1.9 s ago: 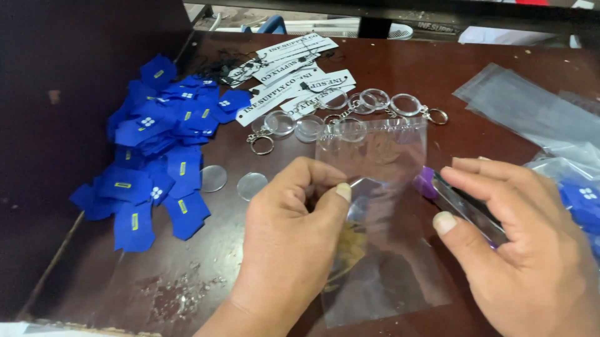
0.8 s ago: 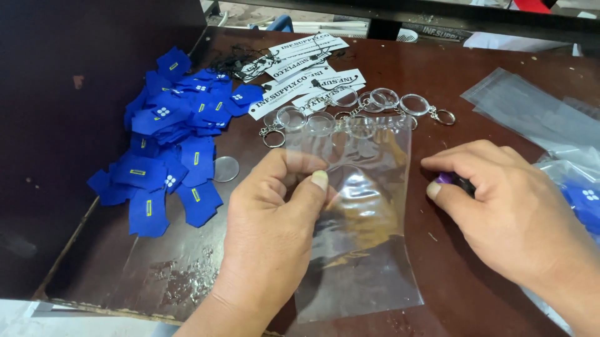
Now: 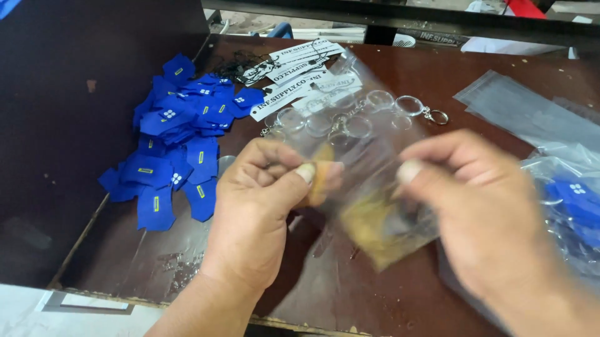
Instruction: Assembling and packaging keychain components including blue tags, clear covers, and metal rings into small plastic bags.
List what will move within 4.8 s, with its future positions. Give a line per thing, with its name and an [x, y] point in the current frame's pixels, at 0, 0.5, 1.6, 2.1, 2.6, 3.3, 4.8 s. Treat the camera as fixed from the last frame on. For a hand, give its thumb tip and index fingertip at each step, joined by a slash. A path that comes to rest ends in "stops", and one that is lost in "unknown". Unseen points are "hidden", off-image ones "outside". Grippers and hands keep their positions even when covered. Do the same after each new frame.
clear plastic bag: [354, 164] [381, 169] [369, 247] [367, 245] [388, 252] [377, 246] [373, 241]
left hand: [310, 164]/[296, 164] [355, 143]/[360, 156] [355, 175]/[354, 192] [348, 169]/[347, 195] [357, 189]/[361, 199] [350, 181]/[350, 199] [353, 183]/[351, 195]
right hand: [404, 172]/[399, 160] [429, 148]/[428, 116] [398, 164]/[396, 172] [397, 172]/[397, 158] [395, 175]/[396, 172] [408, 167]/[413, 177] [380, 146]/[381, 136]

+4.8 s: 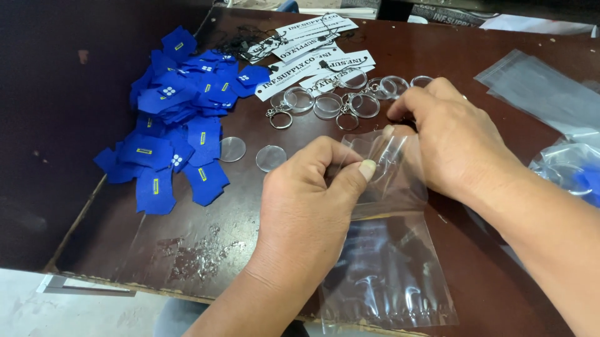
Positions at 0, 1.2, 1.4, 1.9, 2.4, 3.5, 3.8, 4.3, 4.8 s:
clear plastic bag: [384, 229] [384, 232] [384, 230] [388, 226] [391, 210] [390, 240] [389, 252] [383, 251] [386, 257]
clear round keychain with metal ring: [393, 86] [386, 99] [389, 96] [423, 82] [496, 119] [553, 45] [505, 118] [437, 181] [481, 152]
left hand: [364, 167]/[362, 180] [363, 167]/[362, 180] [363, 166]/[362, 180] [359, 161]/[360, 176] [346, 149]/[355, 162] [371, 170]/[375, 184] [374, 173]/[373, 191] [372, 176]/[370, 190] [378, 180]/[375, 192]
right hand: [392, 128]/[394, 118] [376, 134]/[378, 103] [378, 137]/[387, 113] [424, 90]/[421, 100] [499, 132]/[492, 134] [552, 58]/[551, 60] [490, 133]/[479, 135] [424, 181]/[423, 186] [452, 163]/[474, 166]

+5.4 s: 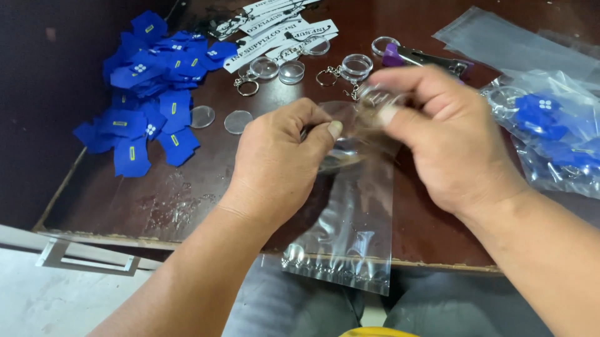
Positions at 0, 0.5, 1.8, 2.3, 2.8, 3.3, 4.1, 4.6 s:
clear plastic bag: [345, 198] [344, 198] [363, 178] [369, 178] stops
clear round keychain with metal ring: [380, 105] [383, 92] [397, 80] [406, 72] [400, 86] [384, 99] [400, 83] [386, 91]
left hand: [332, 127]/[327, 144] [334, 128]/[328, 146] [350, 106]/[347, 134] [353, 113]/[346, 139] stops
right hand: [380, 110]/[373, 82] [389, 102]/[377, 86] [403, 85]/[399, 60] [416, 72]/[411, 63] [413, 77]/[407, 72] [398, 89]/[393, 82] [411, 72]/[409, 77] [400, 83]/[402, 89]

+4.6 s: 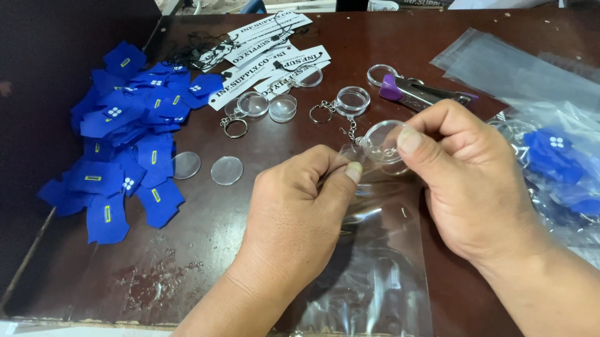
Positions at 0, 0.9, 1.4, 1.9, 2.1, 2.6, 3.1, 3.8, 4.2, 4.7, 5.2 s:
clear plastic bag: [375, 243] [374, 243] [374, 242] [374, 242] [377, 240] [379, 241] [374, 245] [366, 220] [364, 216] [365, 215] [363, 223]
clear round keychain with metal ring: [386, 141] [414, 122] [413, 114] [415, 122] [418, 116] [417, 127] [390, 148] [417, 92] [396, 106] [393, 94] [373, 124]
left hand: [351, 170]/[346, 196] [350, 166]/[350, 193] [350, 165]/[343, 195] [353, 168]/[351, 191] [353, 166]/[356, 187] [351, 168]/[349, 193] [352, 167]/[351, 191] [344, 144]/[348, 170] [336, 146]/[342, 167] stops
right hand: [401, 133]/[403, 139] [427, 116]/[421, 95] [421, 122]/[421, 102] [429, 120]/[433, 93] [423, 122]/[429, 95] [430, 122]/[434, 102] [399, 137]/[392, 121] [426, 90]/[439, 60] [400, 94]/[414, 78] [400, 78]/[425, 73] [384, 108]/[396, 105]

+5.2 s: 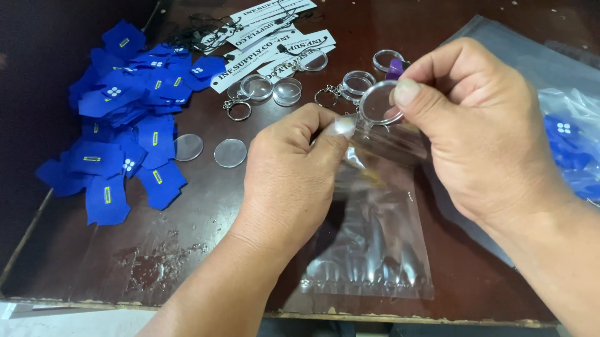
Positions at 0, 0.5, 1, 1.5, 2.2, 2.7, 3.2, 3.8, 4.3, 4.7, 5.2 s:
clear plastic bag: [370, 204] [369, 194] [364, 191] [361, 197] [368, 199] stops
clear round keychain with metal ring: [382, 103] [403, 127] [387, 146] [400, 143] [441, 77] [391, 92] [400, 76] [406, 83] [388, 109] [428, 50] [400, 83]
left hand: [345, 123]/[346, 148] [339, 122]/[346, 143] [335, 118]/[343, 139] [334, 117]/[341, 141] [344, 127]/[352, 147] stops
right hand: [394, 87]/[408, 83] [422, 96]/[407, 95] [385, 137]/[372, 123] [383, 144]/[397, 117] [447, 80]/[463, 75] [403, 87]/[405, 82] [410, 73]/[417, 62] [415, 73]/[420, 61] [394, 102]/[389, 93] [440, 37]/[438, 24] [399, 89]/[412, 58]

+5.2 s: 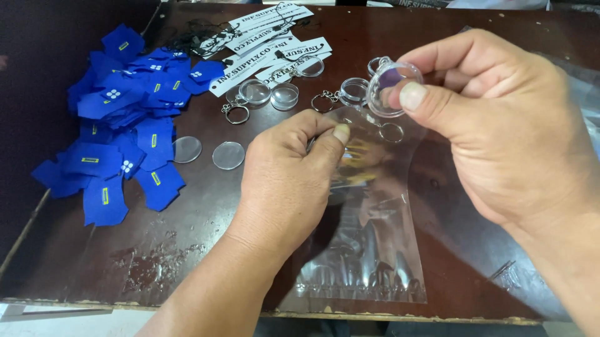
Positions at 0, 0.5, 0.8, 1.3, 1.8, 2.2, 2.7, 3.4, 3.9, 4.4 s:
clear round keychain with metal ring: [394, 90] [395, 86] [393, 95] [389, 101] [394, 93] [405, 87] [398, 95] [388, 113] [413, 147] [401, 145]
right hand: [393, 95]/[405, 66] [395, 95]/[407, 65] [397, 102]/[405, 74] [395, 107]/[400, 83] [397, 100]/[408, 76] [408, 96]/[418, 71] [401, 103]/[407, 82] [389, 117]/[390, 102] [434, 106]/[418, 101] [408, 142]/[398, 132]

